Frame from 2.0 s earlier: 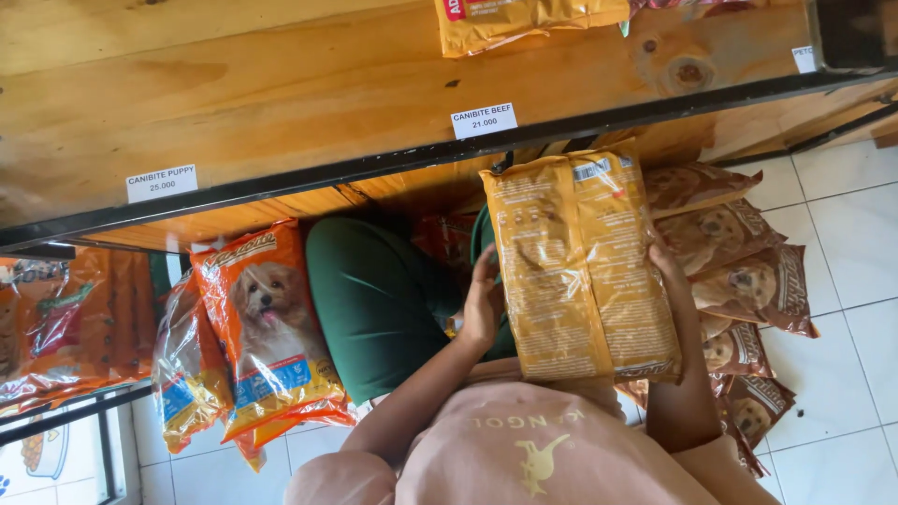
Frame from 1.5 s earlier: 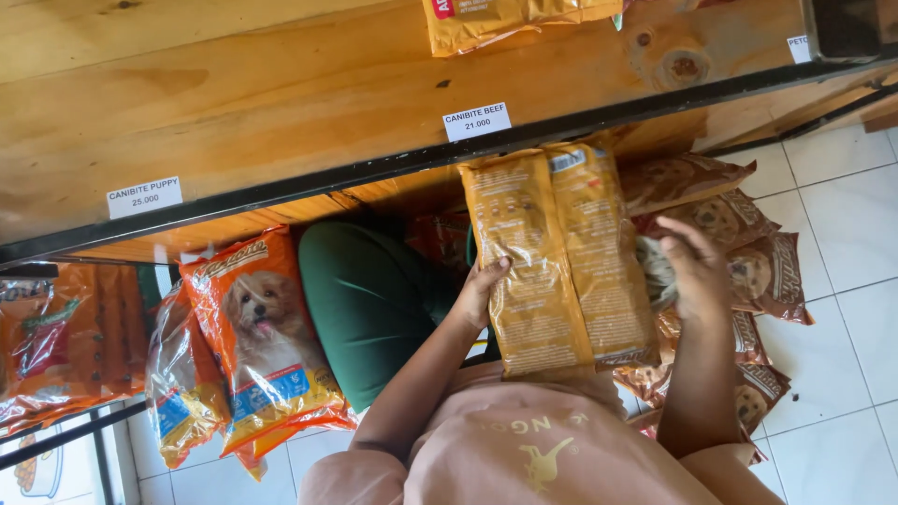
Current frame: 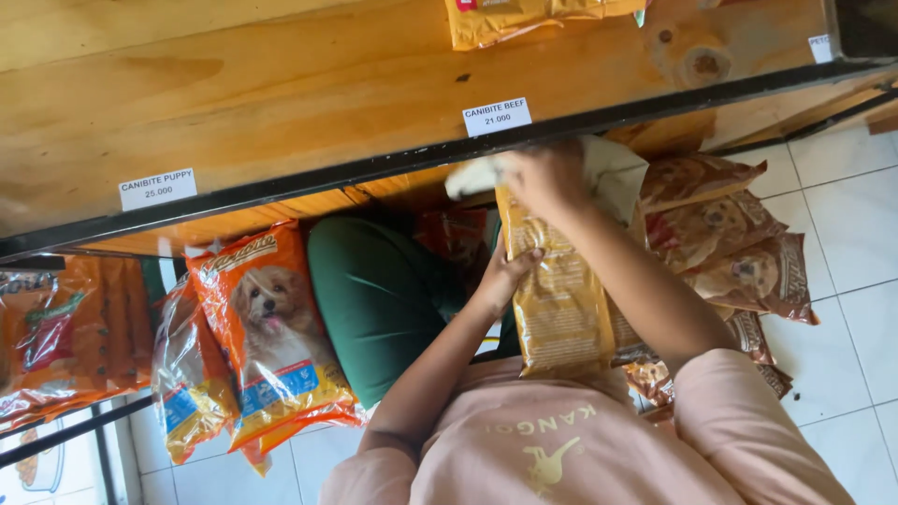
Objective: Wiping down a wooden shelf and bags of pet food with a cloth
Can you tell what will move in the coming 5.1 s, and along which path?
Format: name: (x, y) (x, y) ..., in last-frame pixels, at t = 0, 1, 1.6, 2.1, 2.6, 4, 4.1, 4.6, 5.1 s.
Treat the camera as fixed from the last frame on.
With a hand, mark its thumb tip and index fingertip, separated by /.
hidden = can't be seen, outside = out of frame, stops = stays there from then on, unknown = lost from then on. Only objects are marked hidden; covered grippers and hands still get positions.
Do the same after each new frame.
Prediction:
brown and yellow Canibite dog food bag: (568, 274) (568, 269) (572, 272) (613, 240) (340, 125) (274, 104) (275, 105) (272, 105) (269, 113)
pale grey wiping cloth: (582, 171) (636, 196) (598, 326) (664, 316) (614, 255) outside outside outside outside
left hand: (540, 256)/(524, 228) (531, 261)/(511, 230) (536, 261)/(535, 250) (557, 269)/(559, 231) (333, 189)/(342, 166) (236, 131)/(193, 89) (237, 127)/(193, 87) (228, 129)/(189, 93) (227, 132)/(199, 93)
right hand: (504, 183)/(497, 176) (661, 183)/(676, 141) (592, 352)/(600, 340) (670, 327)/(688, 320) (628, 261)/(633, 244) outside outside outside outside

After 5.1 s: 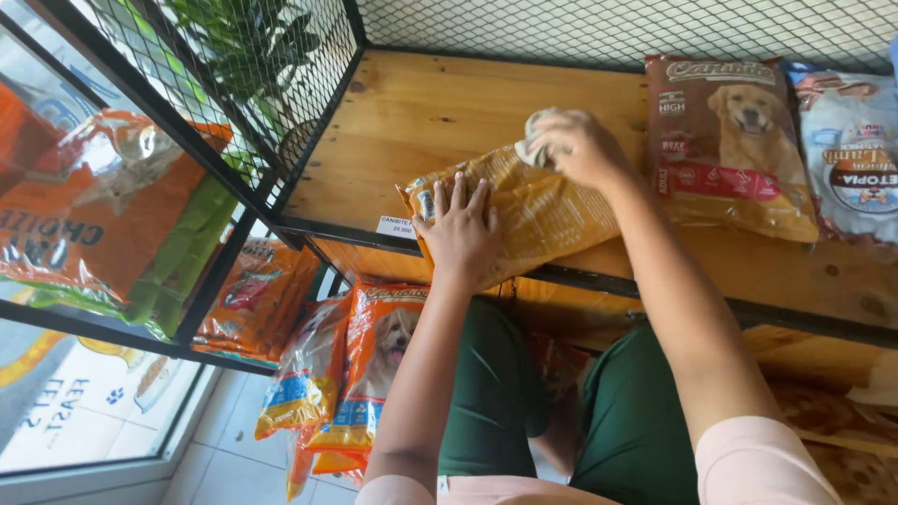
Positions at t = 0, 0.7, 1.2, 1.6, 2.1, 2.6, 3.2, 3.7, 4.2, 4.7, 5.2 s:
pale grey wiping cloth: (540, 140) (567, 130) (617, 150) (573, 186) (504, 198) (502, 183) (448, 146) (429, 142) (477, 175) (457, 195) (379, 338)
left hand: (491, 210)/(484, 183) (495, 207)/(483, 182) (495, 214)/(492, 187) (493, 216)/(491, 188) (499, 222)/(492, 187) (490, 183)/(481, 153) (440, 161)/(412, 149) (408, 153)/(398, 155) (462, 169)/(447, 164) (479, 221)/(466, 202) (363, 340)/(367, 341)
right hand: (554, 150)/(540, 142) (569, 129)/(565, 125) (620, 143)/(620, 137) (559, 196)/(558, 181) (536, 208)/(528, 188) (555, 181)/(564, 152) (557, 188)/(563, 161) (555, 193)/(562, 166) (555, 195)/(562, 165) (557, 195)/(564, 168) (546, 243)/(533, 216)

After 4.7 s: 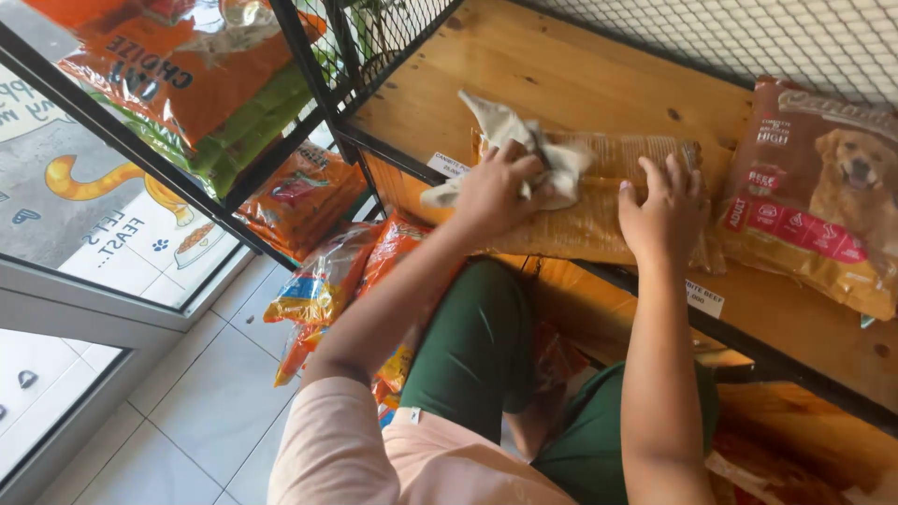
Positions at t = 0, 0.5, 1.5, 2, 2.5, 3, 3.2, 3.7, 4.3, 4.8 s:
brown and yellow Canibite dog food bag: (592, 199) (589, 200) (636, 147) (572, 190) (564, 197) (555, 183) (558, 194) (567, 190) stops
pale grey wiping cloth: (526, 154) (406, 269) (409, 270) (412, 271) (413, 279) (594, 218) (529, 232) (534, 184) (489, 121) (469, 111)
left hand: (539, 187)/(532, 165) (391, 264)/(394, 268) (402, 273)/(401, 273) (400, 270)/(403, 276) (398, 285)/(401, 288) (607, 242)/(589, 212) (523, 206)/(520, 174) (617, 197)/(611, 168) (469, 84)/(465, 93) (476, 91)/(463, 92)
right hand: (625, 189)/(642, 164) (597, 226)/(594, 196) (718, 178)/(699, 150) (629, 212)/(612, 206) (578, 289)/(574, 280) (611, 227)/(619, 178) (607, 213)/(621, 183) (618, 214)/(630, 191) stops

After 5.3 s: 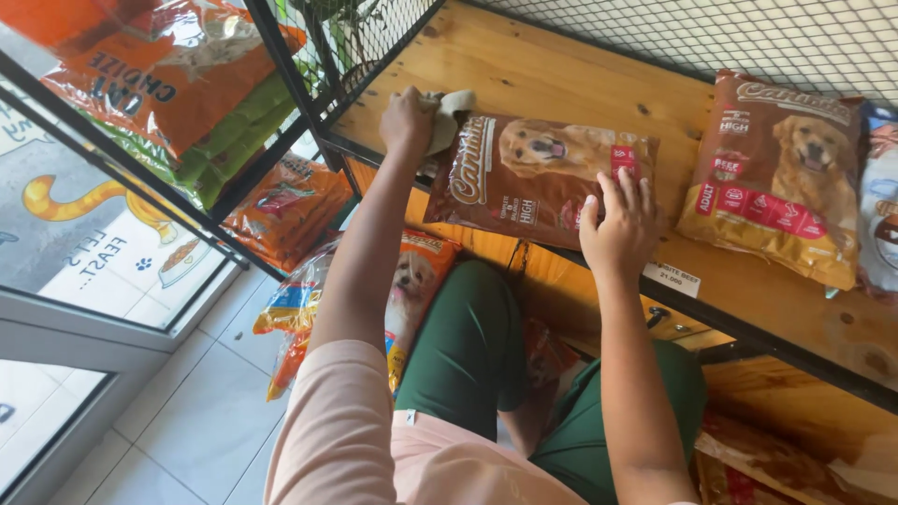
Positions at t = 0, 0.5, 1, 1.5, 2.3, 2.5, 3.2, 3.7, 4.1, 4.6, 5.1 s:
brown and yellow Canibite dog food bag: (542, 182) (557, 172) (560, 186) (542, 183) (554, 191) (554, 197) (550, 191) (545, 185) (549, 196) (562, 182) (547, 195)
pale grey wiping cloth: (442, 118) (668, 196) (509, 131) (589, 140) (669, 137) (661, 159) (622, 137) (577, 136) (560, 162) (415, 145) (508, 310)
left hand: (435, 98)/(420, 102) (661, 195)/(653, 165) (512, 150)/(510, 126) (505, 153)/(500, 125) (504, 151)/(497, 121) (507, 151)/(501, 122) (508, 147)/(504, 119) (541, 192)/(555, 122) (516, 180)/(546, 143) (425, 175)/(400, 149) (510, 293)/(515, 270)
right hand: (594, 199)/(604, 175) (596, 220)/(624, 189) (537, 163)/(535, 143) (594, 165)/(585, 153) (687, 156)/(677, 138) (665, 199)/(661, 169) (625, 161)/(630, 142) (572, 131)/(596, 117) (610, 149)/(623, 158) (641, 160)/(660, 142) (638, 179)/(678, 179)

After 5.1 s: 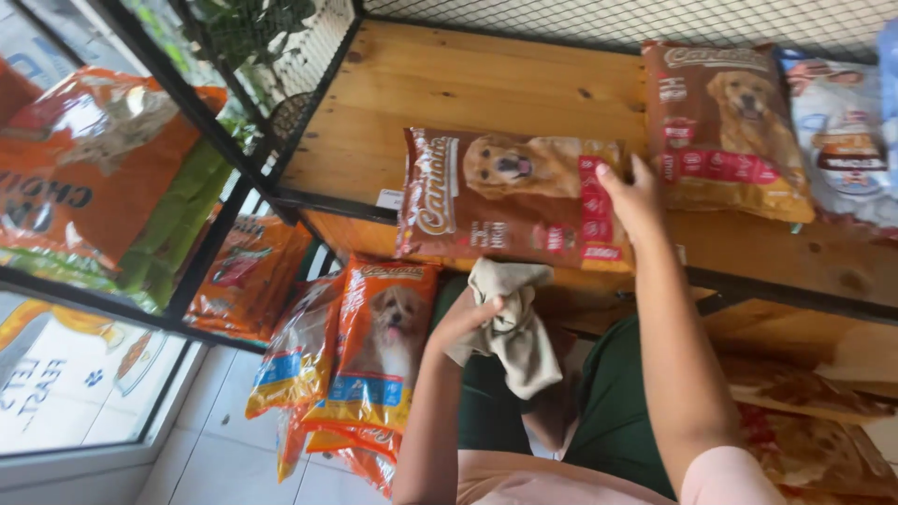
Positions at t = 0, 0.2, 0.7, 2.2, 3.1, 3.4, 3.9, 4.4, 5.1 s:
brown and yellow Canibite dog food bag: (515, 198) (506, 224) (535, 270) (747, 117) (744, 126) stops
pale grey wiping cloth: (508, 320) (500, 320) (478, 351) (533, 334) (523, 361) (556, 321) (586, 209) (606, 97) (594, 180)
left hand: (506, 304)/(503, 278) (505, 280)/(500, 285) (500, 302)/(505, 301) (557, 292)/(538, 309) (534, 326)/(532, 337) (576, 299)/(556, 284) (609, 221)/(615, 195) (615, 52)/(606, 49) (638, 194)/(623, 194)
right hand: (599, 165)/(633, 155) (599, 212)/(616, 208) (609, 304)/(581, 300) (771, 156)/(755, 157) (701, 234)/(753, 174) (706, 213)/(728, 160) (700, 217)/(727, 161) (695, 214)/(723, 163) (694, 218)/(720, 164)

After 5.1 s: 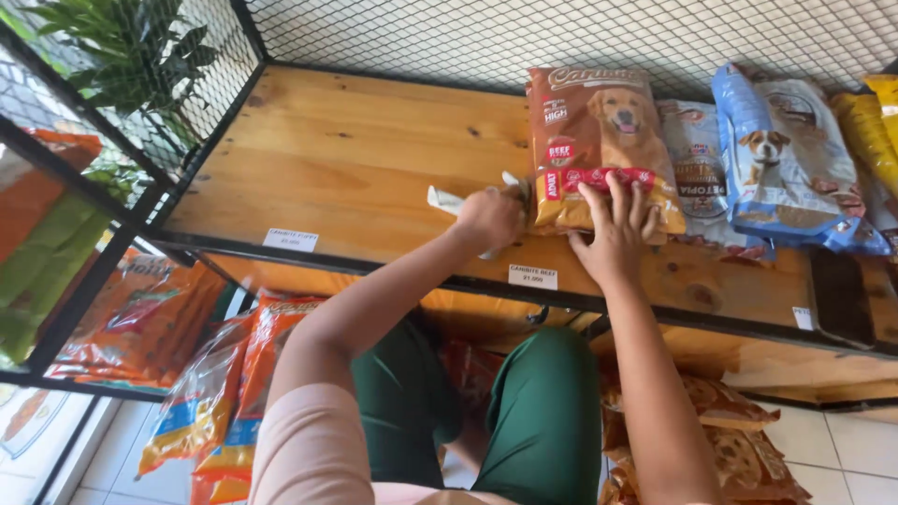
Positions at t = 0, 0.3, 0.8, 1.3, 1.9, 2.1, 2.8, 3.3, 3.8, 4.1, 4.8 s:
pale grey wiping cloth: (480, 206) (496, 300) (592, 301) (604, 264) (434, 195) (417, 197) (384, 139) (452, 96) (359, 134) (343, 132) (324, 342)
left hand: (521, 217)/(510, 217) (513, 284)/(507, 278) (571, 339)/(576, 275) (420, 227)/(411, 215) (396, 237)/(388, 201) (314, 228)/(310, 201) (228, 220)/(220, 205) (218, 219)/(214, 207) (218, 223)/(212, 209) (219, 223)/(215, 211) (213, 229)/(207, 209)
right hand: (572, 237)/(580, 185) (574, 238)/(589, 186) (618, 290)/(633, 263) (589, 280)/(601, 265) (425, 239)/(428, 207) (442, 238)/(421, 222) (403, 152)/(405, 153) (470, 99)/(475, 104) (343, 174)/(333, 171) (349, 171)/(353, 146) (345, 353)/(345, 342)

